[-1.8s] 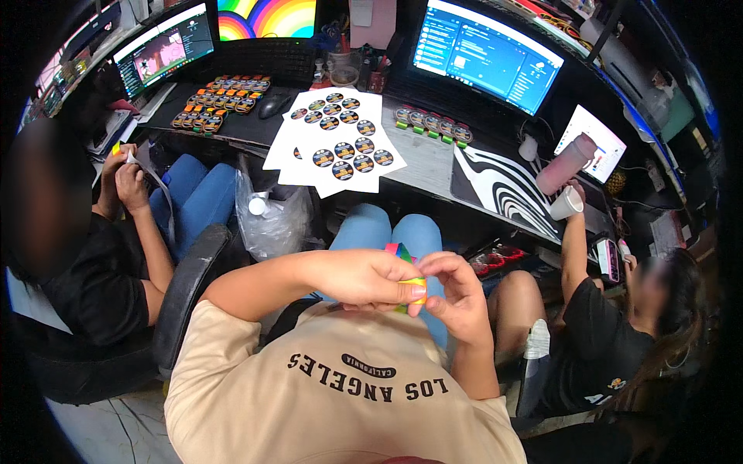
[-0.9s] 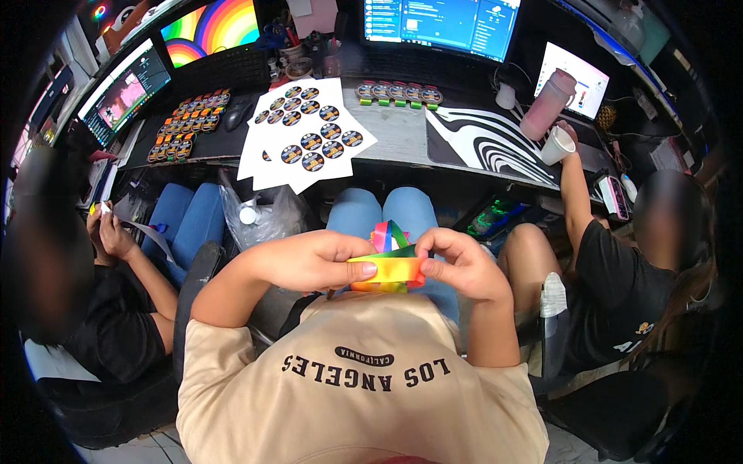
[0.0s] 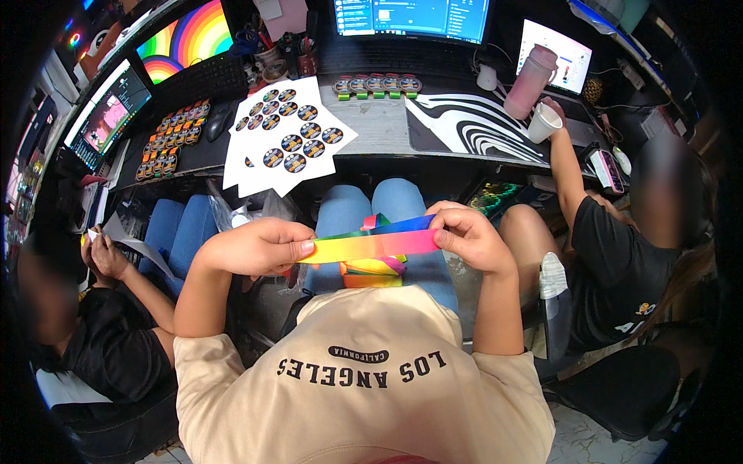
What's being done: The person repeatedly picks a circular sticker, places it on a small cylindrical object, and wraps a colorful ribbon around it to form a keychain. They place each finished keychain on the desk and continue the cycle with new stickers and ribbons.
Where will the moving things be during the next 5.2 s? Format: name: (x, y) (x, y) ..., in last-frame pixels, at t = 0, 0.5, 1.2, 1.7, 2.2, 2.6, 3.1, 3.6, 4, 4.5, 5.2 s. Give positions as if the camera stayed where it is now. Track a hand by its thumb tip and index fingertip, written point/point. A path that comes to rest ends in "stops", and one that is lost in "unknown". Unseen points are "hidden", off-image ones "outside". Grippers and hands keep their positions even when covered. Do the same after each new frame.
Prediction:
medal with rainbow ribbon: (369, 246) (370, 248) (352, 245) (342, 232) (324, 200) (363, 199) (381, 200) (369, 222) (361, 196) (375, 192) (406, 226)
left hand: (314, 245)/(315, 267) (315, 250)/(314, 275) (302, 242)/(306, 276) (301, 229)/(324, 249) (279, 158)/(323, 201) (333, 235)/(353, 194) (367, 243)/(369, 157) (362, 216)/(365, 171) (345, 152)/(341, 123) (349, 181)/(356, 131) (369, 266)/(408, 253)
right hand: (432, 235)/(431, 237) (437, 235)/(432, 237) (414, 259)/(415, 236) (426, 215)/(421, 208) (408, 238)/(392, 235) (394, 241)/(377, 232) (379, 285)/(369, 263) (362, 282)/(367, 268) (377, 259)/(378, 250) (386, 239)/(393, 231) (424, 210)/(423, 208)

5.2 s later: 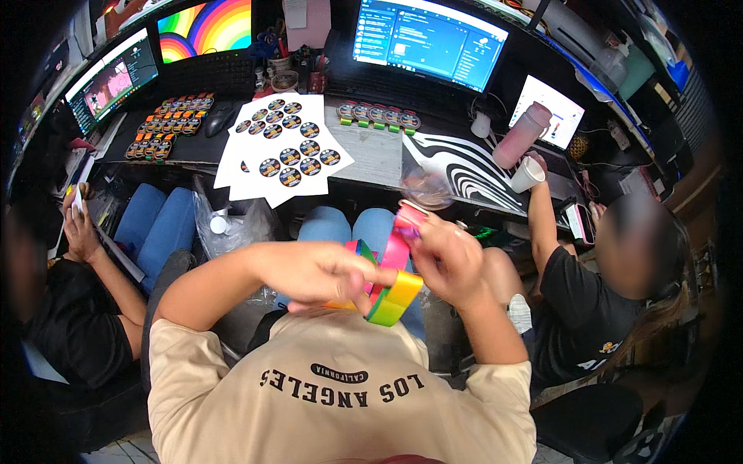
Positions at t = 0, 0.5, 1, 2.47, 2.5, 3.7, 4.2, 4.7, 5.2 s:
medal with rainbow ribbon: (401, 255) (382, 288) (387, 244) (399, 194) (402, 191) (426, 126) stops
left hand: (371, 287)/(398, 280) (384, 278)/(390, 249) (379, 264)/(391, 205) (384, 208)/(398, 215) (386, 208)/(399, 214) (438, 162)/(433, 143) (440, 161)/(432, 143) (438, 163)/(431, 146) (363, 237)/(362, 232)
right hand: (416, 242)/(416, 241) (420, 247)/(412, 235) (402, 235)/(412, 206) (411, 194)/(423, 181) (413, 192)/(424, 179) (430, 127)/(435, 124) (427, 126)/(431, 127) (433, 124)/(436, 127) (461, 161)/(468, 156)

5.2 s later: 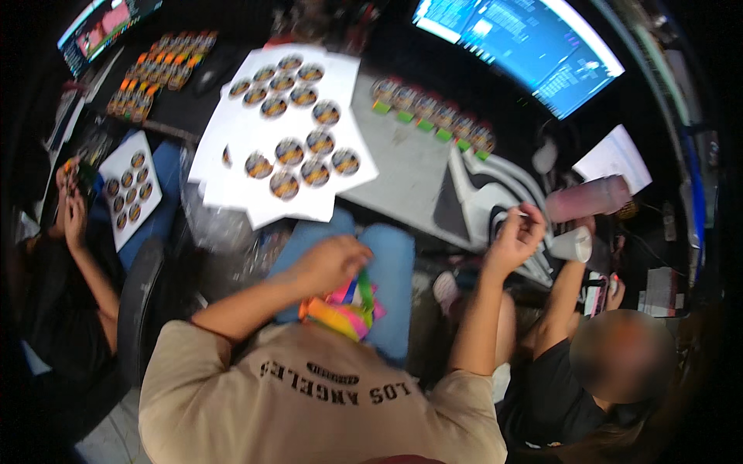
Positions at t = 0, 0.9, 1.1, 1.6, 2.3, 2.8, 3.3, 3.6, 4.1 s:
medal with rainbow ribbon: hidden hidden hidden (367, 301) (335, 282) (315, 252) hidden hidden hidden
white sheet of round stickers: (293, 128) (293, 128) (293, 128) (293, 128) (293, 128) (296, 127) (315, 216) (320, 241) (317, 251)
round black runner-up sticker: (326, 113) (326, 113) (326, 113) (326, 113) (326, 113) (326, 113) (373, 160) (370, 205) (367, 238)
left hand: (365, 268)/(366, 257) (316, 296)/(309, 276) (329, 297)/(325, 274) (367, 308)/(371, 292) (333, 282)/(349, 218) (340, 259)/(340, 241) (347, 223)/(376, 224) (332, 225)/(363, 228) (322, 233)/(353, 239)
right hand: (512, 212)/(522, 208) (359, 306)/(359, 289) (358, 311)/(363, 298) (374, 297)/(384, 265) (363, 274)/(395, 252) (357, 118)/(368, 111) (409, 159)/(417, 140) (401, 197)/(403, 186) (388, 226)/(394, 209)

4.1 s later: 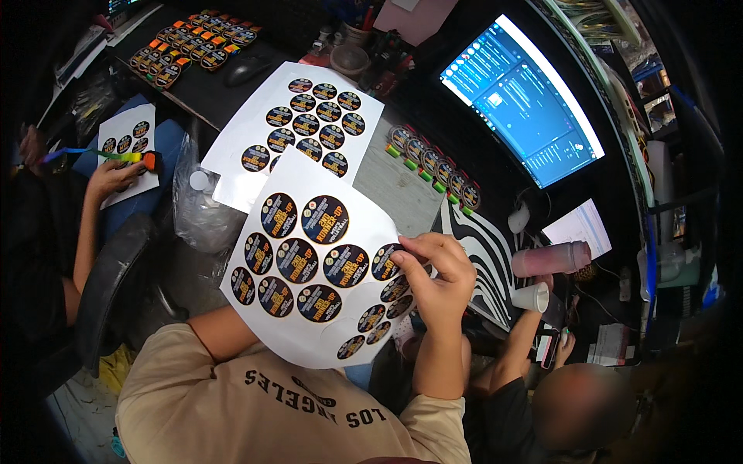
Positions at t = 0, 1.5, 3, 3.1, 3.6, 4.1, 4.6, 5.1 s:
medal with rainbow ribbon: hidden hidden (174, 24) (221, 98) (368, 263) stops
white sheet of round stickers: (325, 267) (316, 284) (315, 136) stops
round black runner-up sticker: (388, 262) (390, 279) (442, 282) (430, 279) (379, 276) (368, 271) stops
left hand: (322, 251)/(348, 263) (285, 213)/(318, 237) outside (155, 42)/(283, 74) (353, 191)/(408, 236) (360, 192)/(402, 238) (365, 195)/(404, 241) (366, 197)/(402, 242)
right hand: (397, 256)/(406, 243) (401, 273)/(408, 268) (441, 292)/(456, 287) (432, 292)/(445, 287) (398, 286)/(408, 274) (389, 280)/(414, 270) (387, 280)/(409, 270) (386, 275)/(413, 270)

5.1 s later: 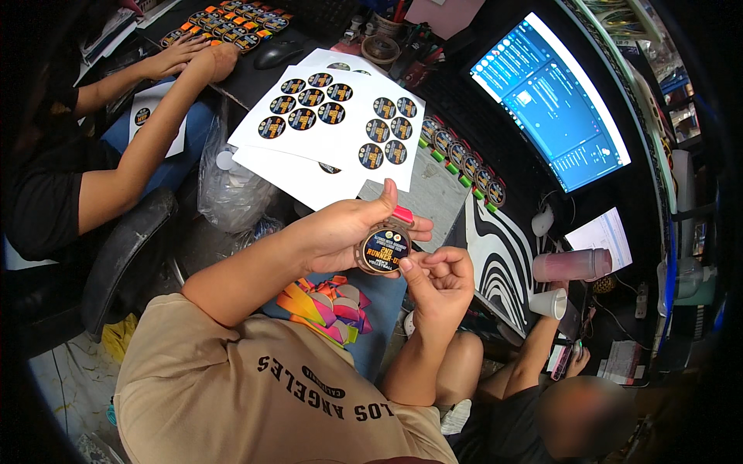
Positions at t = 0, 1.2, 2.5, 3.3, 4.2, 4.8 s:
left hand: (391, 179)/(424, 229) (390, 178)/(424, 227) (385, 177)/(422, 225) (391, 180)/(424, 227) (375, 175)/(420, 221) (374, 173)/(418, 217)
right hand: (405, 259)/(433, 257) (399, 258)/(421, 257) (394, 256)/(418, 254) (396, 257)/(418, 256) (375, 284)/(404, 248) (349, 300)/(366, 264)

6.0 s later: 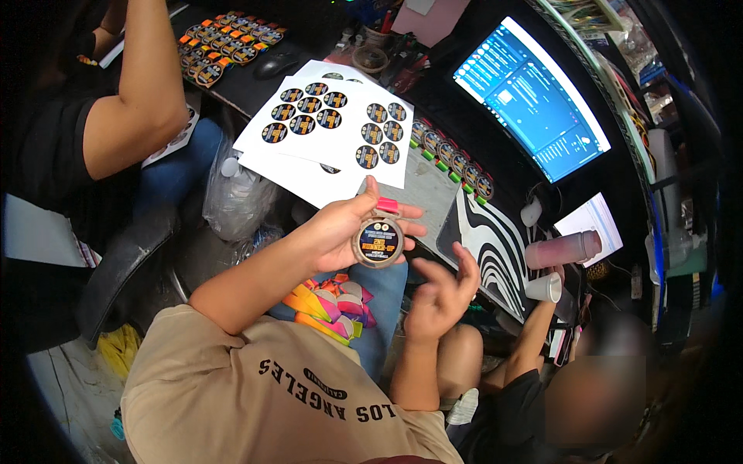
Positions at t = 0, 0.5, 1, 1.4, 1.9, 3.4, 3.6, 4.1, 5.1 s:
medal with rainbow ribbon: (377, 239) (402, 285) (361, 297) (373, 334) (373, 346) (338, 329) (343, 327) (338, 345) (357, 340)
left hand: (366, 173)/(415, 215) (380, 316)/(374, 336) (365, 288)/(368, 309) (384, 311)/(386, 360) (395, 346)/(373, 365) (358, 336)/(325, 353) (360, 331)/(328, 348) (344, 348)/(312, 361) (252, 303)/(227, 322)
right hand: (418, 283)/(428, 255) (450, 247)/(401, 234) (396, 270)/(369, 282) (443, 283)/(407, 290) (433, 331)/(383, 297) (349, 337)/(348, 317) (356, 341)/(360, 319) (354, 357)/(344, 349) (449, 360)/(438, 357)

